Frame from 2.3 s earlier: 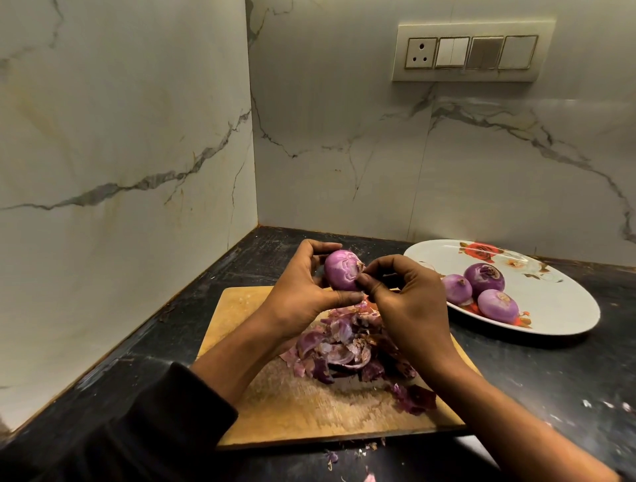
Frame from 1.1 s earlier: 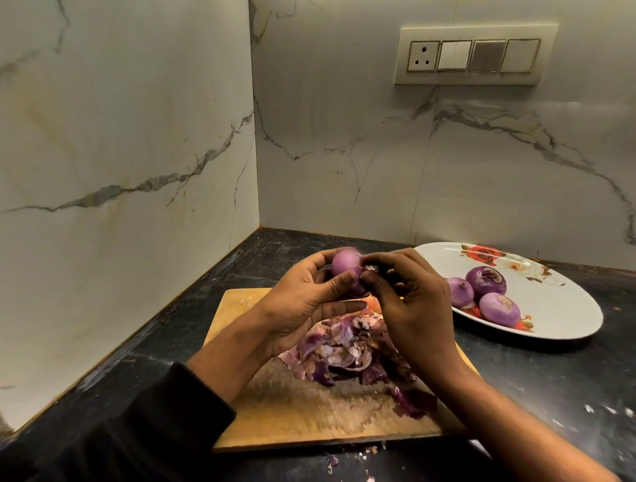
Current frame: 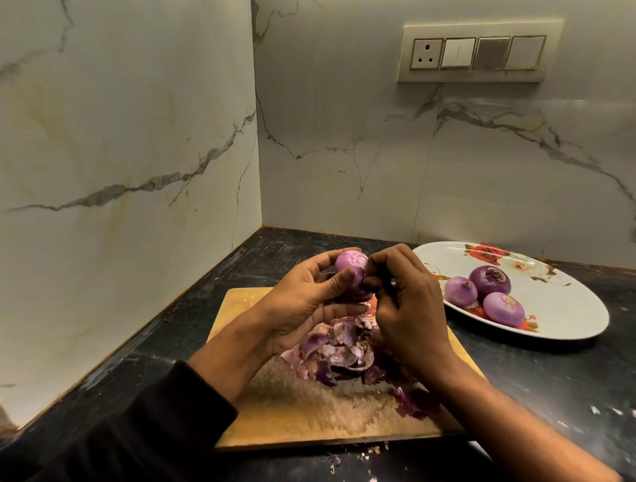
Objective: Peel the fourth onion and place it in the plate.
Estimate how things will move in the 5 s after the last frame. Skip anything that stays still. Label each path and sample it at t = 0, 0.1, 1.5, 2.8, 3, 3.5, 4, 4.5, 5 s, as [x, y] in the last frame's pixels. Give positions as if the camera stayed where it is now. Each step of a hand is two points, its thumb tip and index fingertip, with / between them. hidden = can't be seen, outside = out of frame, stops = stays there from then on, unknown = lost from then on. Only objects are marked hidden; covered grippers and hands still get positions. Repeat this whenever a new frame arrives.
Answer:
red onion: [352, 268] [353, 269] [345, 259] [355, 272] [356, 274] [349, 267] [331, 265] stops
left hand: [353, 273]/[362, 256] [351, 269]/[363, 257] [328, 249]/[347, 247] [349, 264]/[357, 254] [352, 268]/[358, 257] [331, 249]/[351, 256] [312, 245]/[331, 253] stops
right hand: [377, 286]/[367, 274] [378, 284]/[368, 273] [365, 278]/[374, 271] [373, 276]/[373, 267] [378, 282]/[373, 275] [383, 272]/[382, 263] [359, 291]/[367, 287] [362, 297]/[366, 290] [361, 297]/[368, 282]

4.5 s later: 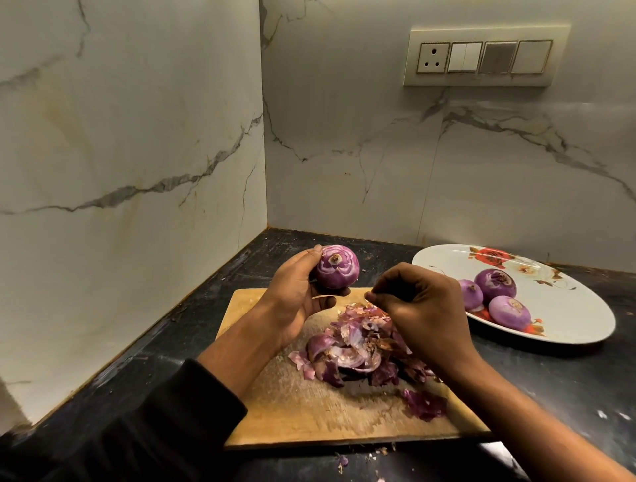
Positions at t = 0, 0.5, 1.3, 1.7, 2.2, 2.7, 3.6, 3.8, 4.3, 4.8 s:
red onion: [338, 266] [337, 267] [356, 265] [371, 267] [373, 272] [371, 274] [368, 271] [368, 273] [371, 279] [369, 278]
left hand: [319, 248]/[336, 255] [319, 248]/[335, 253] [346, 258]/[356, 254] [353, 276]/[359, 264] [350, 264]/[349, 262] [334, 250]/[334, 275] [357, 265]/[369, 255] [360, 269]/[370, 255] [367, 276]/[372, 262] [367, 274]/[370, 260]
right hand: [369, 299]/[373, 292] [368, 299]/[375, 284] [362, 295]/[375, 246] [359, 292]/[375, 251] [354, 295]/[367, 253] [349, 307]/[371, 249] [383, 269]/[386, 240] [387, 271]/[388, 250] [388, 274]/[392, 266] [388, 271]/[387, 255]

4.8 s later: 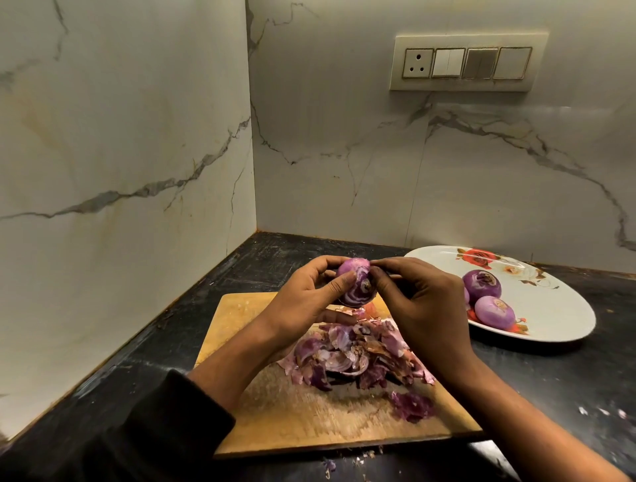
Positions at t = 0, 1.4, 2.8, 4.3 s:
right hand: [375, 274]/[374, 258] [378, 272]/[380, 269] [376, 273]/[372, 257] [369, 274]/[360, 257]

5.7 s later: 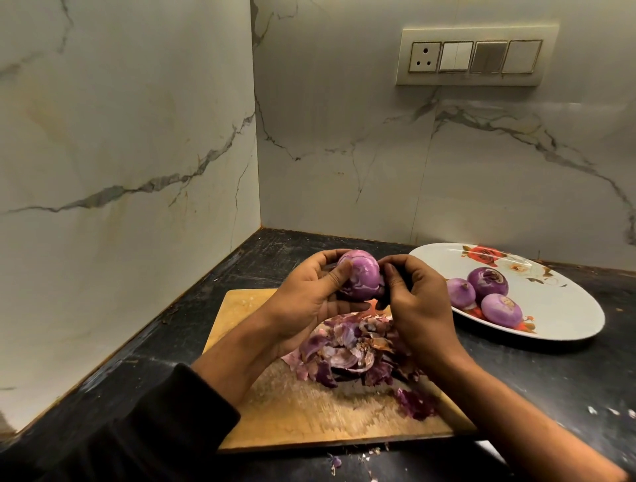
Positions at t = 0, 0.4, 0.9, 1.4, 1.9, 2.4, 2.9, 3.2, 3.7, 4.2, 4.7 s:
red onion: [358, 274] [347, 269] [351, 277] [349, 282] [354, 281] [352, 279] [350, 277] [343, 267] [353, 279] stops
left hand: [349, 263]/[357, 255] [330, 251]/[351, 248] [345, 262]/[351, 254] [351, 269]/[350, 261] [352, 271]/[353, 260] [345, 262]/[360, 252] [352, 265]/[364, 254] [335, 251]/[351, 255] [359, 293]/[358, 258] stops
right hand: [386, 269]/[374, 264] [382, 272]/[372, 275] [374, 267]/[367, 250] [370, 271]/[365, 264] [383, 264]/[376, 259] [376, 267]/[376, 254] [377, 276]/[372, 268] [389, 277]/[374, 269] [374, 263]/[369, 252] [373, 274]/[365, 250] [374, 272]/[367, 253]

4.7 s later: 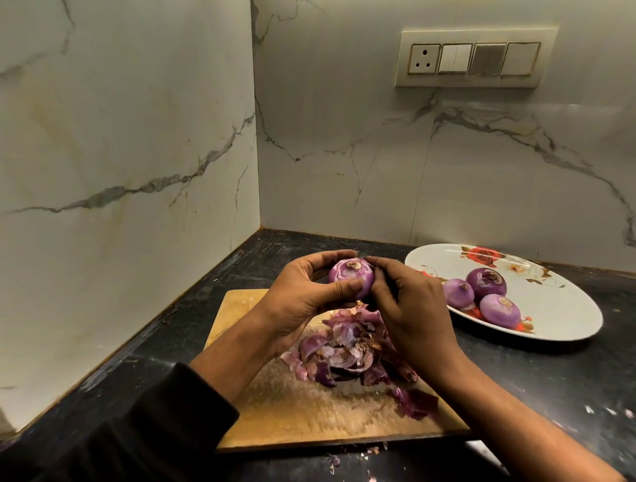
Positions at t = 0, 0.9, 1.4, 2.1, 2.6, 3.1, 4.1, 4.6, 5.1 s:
red onion: [351, 278] [352, 276] [350, 274] [350, 264] [356, 275] [356, 278] [360, 279] [346, 266] [334, 260]
left hand: [359, 291]/[358, 260] [358, 289]/[358, 257] [356, 282]/[362, 252] [345, 266]/[353, 247] [358, 290]/[361, 254] [362, 296]/[361, 263] [363, 293]/[365, 261] [344, 260]/[349, 254] [336, 263]/[338, 252]
right hand: [373, 272]/[366, 254] [376, 266]/[371, 258] [377, 267]/[371, 254] [382, 280]/[364, 272] [381, 266]/[371, 250] [378, 264]/[367, 262] [379, 272]/[370, 262] [384, 273]/[368, 258] [365, 292]/[348, 270]

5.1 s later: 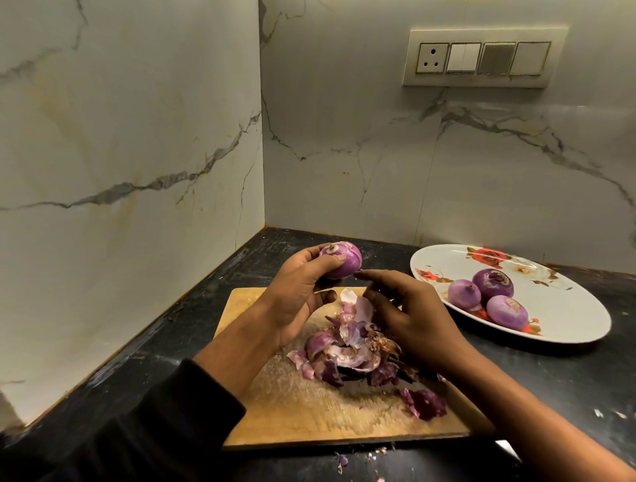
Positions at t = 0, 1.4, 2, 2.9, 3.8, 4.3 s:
red onion: [341, 259] [357, 271] [361, 273] [355, 267] [347, 265] [354, 269]
left hand: [343, 262]/[345, 251] [356, 273]/[359, 256] [362, 279]/[365, 260] [357, 265]/[357, 259] [341, 253]/[348, 250] [347, 255]/[352, 258]
right hand: [371, 292]/[355, 269] [377, 273]/[372, 247] [384, 269]/[376, 248] [366, 285]/[364, 277] [358, 290]/[361, 281] [364, 288]/[364, 295]

